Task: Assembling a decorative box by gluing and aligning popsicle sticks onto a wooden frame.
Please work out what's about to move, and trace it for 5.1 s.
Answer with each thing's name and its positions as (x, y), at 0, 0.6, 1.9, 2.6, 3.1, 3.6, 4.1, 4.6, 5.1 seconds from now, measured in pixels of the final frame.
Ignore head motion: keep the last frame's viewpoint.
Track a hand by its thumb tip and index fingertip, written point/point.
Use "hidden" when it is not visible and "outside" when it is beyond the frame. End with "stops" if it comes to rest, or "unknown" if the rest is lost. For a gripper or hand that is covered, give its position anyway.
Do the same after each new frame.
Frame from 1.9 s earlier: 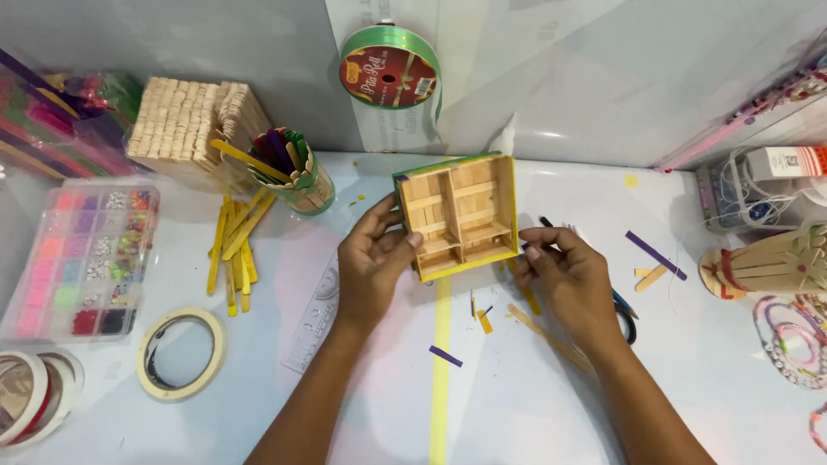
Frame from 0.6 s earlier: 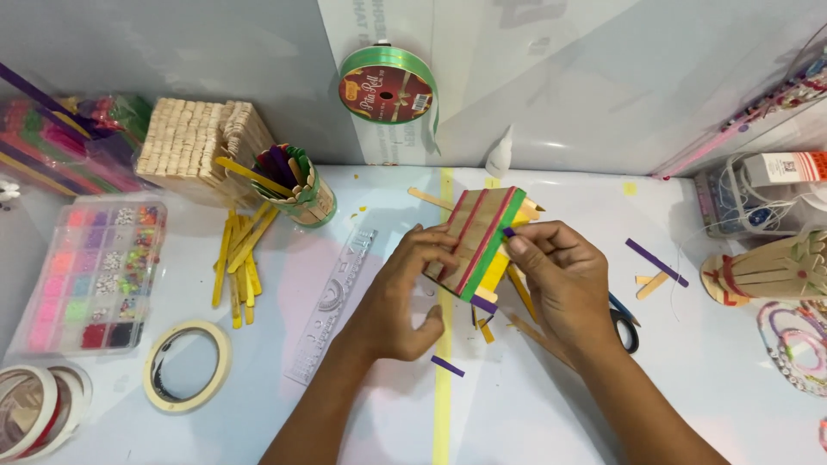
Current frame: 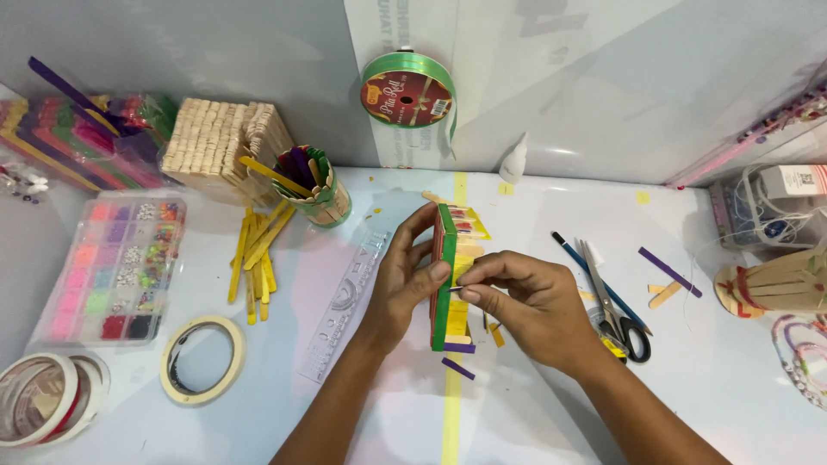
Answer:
short purple stick piece: (457, 288) (499, 243) (483, 256) (490, 254) (487, 257) (496, 246) (490, 249) (487, 253) (485, 257)
left hand: (447, 268)/(433, 205) (450, 277)/(435, 206) (462, 286)/(440, 209) (457, 279)/(443, 213) (455, 278)/(442, 212) (454, 276)/(440, 213) (457, 279)/(440, 212) (460, 277)/(443, 213) (460, 271)/(441, 214)
right hand: (465, 296)/(462, 281) (516, 250)/(508, 238) (497, 264)/(488, 251) (514, 259)/(496, 252) (506, 266)/(492, 249) (515, 248)/(506, 246) (510, 255)/(505, 246) (503, 259)/(496, 251) (500, 266)/(489, 250)

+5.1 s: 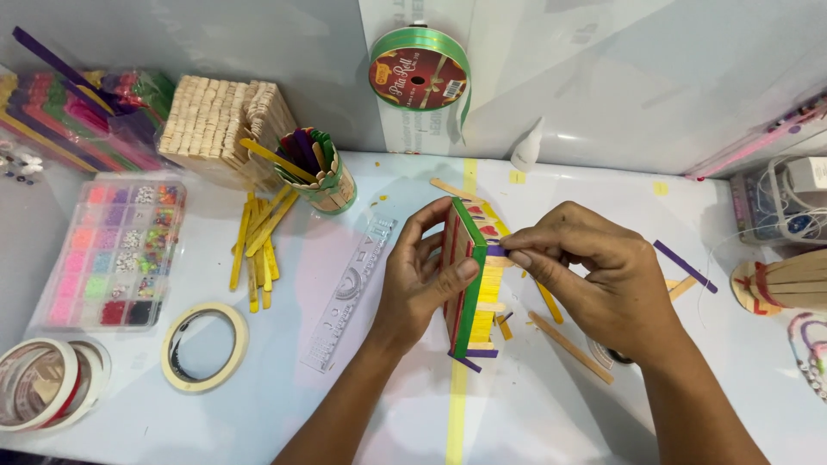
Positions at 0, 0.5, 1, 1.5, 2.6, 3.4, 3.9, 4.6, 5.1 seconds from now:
popsicle stick box with colored trim: (473, 275) (472, 277) (472, 277) (465, 279) (460, 279) (452, 298) (452, 310) (463, 292) (465, 282)
short purple stick piece: (499, 251) (497, 256) (496, 258) (489, 261) (487, 263) (490, 268) (490, 273) (493, 270) (491, 266)
left hand: (472, 265)/(452, 204) (471, 268)/(457, 206) (473, 268)/(458, 207) (464, 263)/(461, 206) (457, 262)/(460, 206) (413, 232)/(489, 226) (412, 245)/(500, 224) (452, 268)/(461, 211) (461, 268)/(451, 206)
right hand: (514, 260)/(503, 244) (512, 263)/(499, 250) (513, 266)/(500, 251) (505, 270)/(492, 256) (511, 274)/(488, 255) (518, 280)/(505, 264) (517, 285)/(507, 268) (520, 284)/(506, 268) (518, 273)/(499, 259)

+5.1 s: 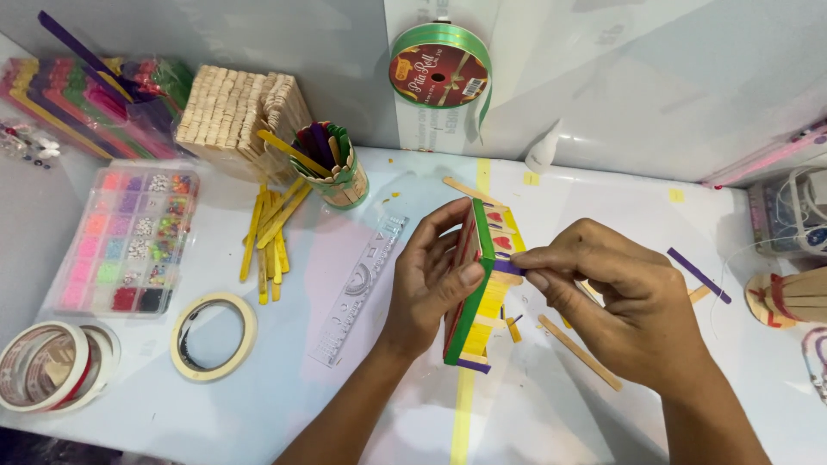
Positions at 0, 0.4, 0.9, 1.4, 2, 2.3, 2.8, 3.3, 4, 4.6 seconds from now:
popsicle stick box with colored trim: (481, 282) (485, 282) (484, 282) (485, 283) (460, 267) (452, 248) (407, 246) stops
short purple stick piece: (508, 267) (513, 265) (513, 261) (514, 263) (541, 238) (538, 227) (493, 237) (449, 237) (482, 257) (489, 264)
clear and yellow craft knife: hidden hidden hidden hidden (605, 318) (605, 318) (583, 293) (569, 278) (566, 270) (531, 277)
left hand: (477, 268)/(468, 205) (483, 269)/(474, 206) (483, 266)/(471, 207) (487, 268)/(474, 209) (476, 265)/(443, 194) (496, 278)/(440, 194) (486, 250)/(485, 208) (445, 237)/(461, 218) (476, 260)/(492, 244) (482, 269)/(499, 251)
right hand: (536, 276)/(516, 261) (538, 272)/(517, 257) (540, 267)/(513, 255) (539, 269)/(513, 257) (566, 244)/(547, 223) (564, 238)/(549, 224) (509, 244)/(497, 233) (560, 287)/(567, 266) (557, 282)/(546, 257) (517, 286)/(511, 261)

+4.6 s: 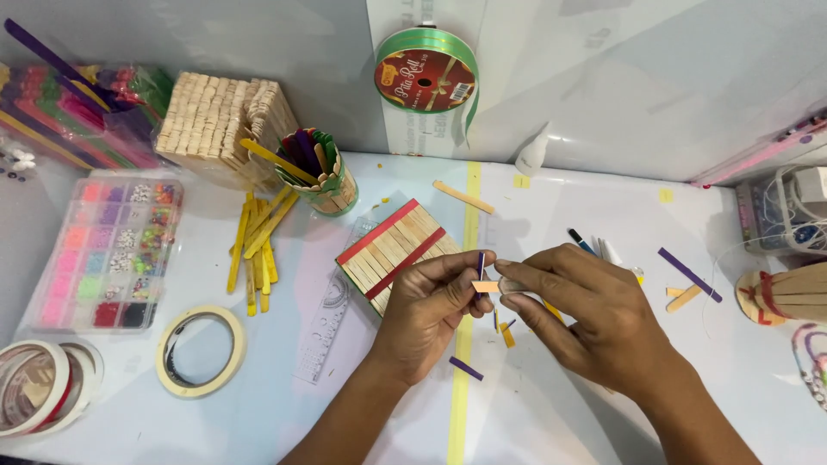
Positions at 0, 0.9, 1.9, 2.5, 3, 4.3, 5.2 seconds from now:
right hand: (509, 295)/(503, 269) (509, 286)/(504, 261) (503, 285)/(501, 255) (505, 285)/(505, 256) (507, 282)/(507, 253) stops

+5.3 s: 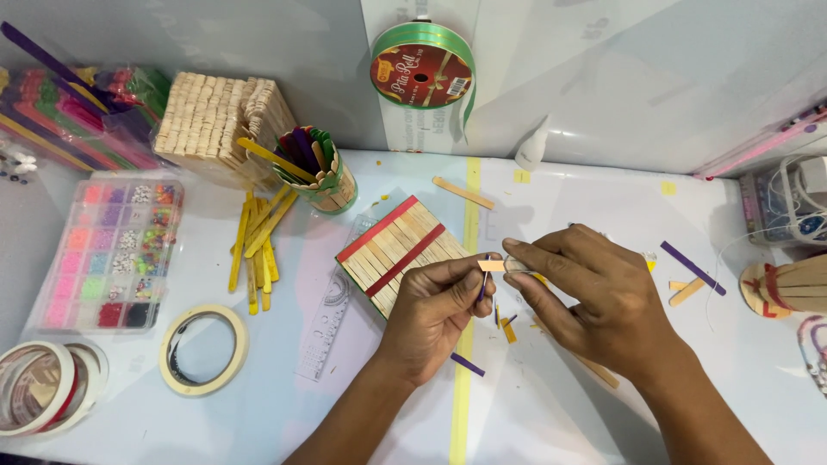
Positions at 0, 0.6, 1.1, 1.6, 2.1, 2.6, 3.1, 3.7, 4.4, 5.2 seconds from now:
clear and yellow craft knife: (527, 266) (535, 266) (523, 273) (524, 273) (528, 268) (525, 271) (528, 269) (531, 266) (540, 231) (535, 235)
left hand: (479, 279)/(497, 262) (478, 273)/(493, 254) (474, 273)/(491, 255) (477, 276)/(492, 257) (481, 279)/(498, 258) (480, 279)/(498, 261) (481, 280)/(499, 260) (482, 281)/(499, 271) (486, 274)/(477, 254) (480, 270)/(473, 246)
right hand: (511, 275)/(509, 243) (517, 274)/(512, 250) (506, 281)/(501, 256) (505, 280)/(503, 253) (512, 275)/(510, 248) (507, 282)/(504, 253) (509, 276)/(508, 248) (513, 274)/(511, 244) (547, 237)/(524, 222) (537, 244)/(516, 227)

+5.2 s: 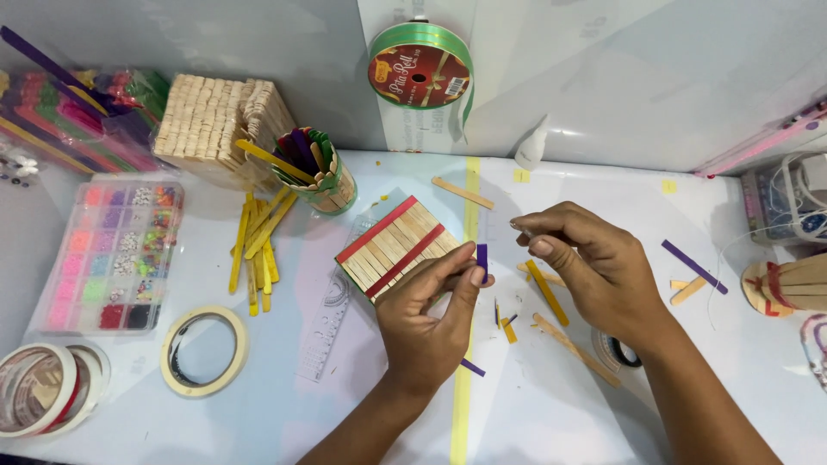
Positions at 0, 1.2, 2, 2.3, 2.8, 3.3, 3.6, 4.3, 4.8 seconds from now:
clear and yellow craft knife: (534, 235) (518, 264) stops
left hand: (479, 270)/(471, 247) (470, 274)/(476, 242) (475, 276)/(483, 247) (474, 277)/(484, 248) (476, 276)/(487, 250) (478, 277)/(489, 250) stops
right hand: (536, 244)/(515, 227) (505, 271)/(495, 250) (508, 270)/(500, 246) (508, 274)/(497, 248) (509, 269)/(499, 247) stops

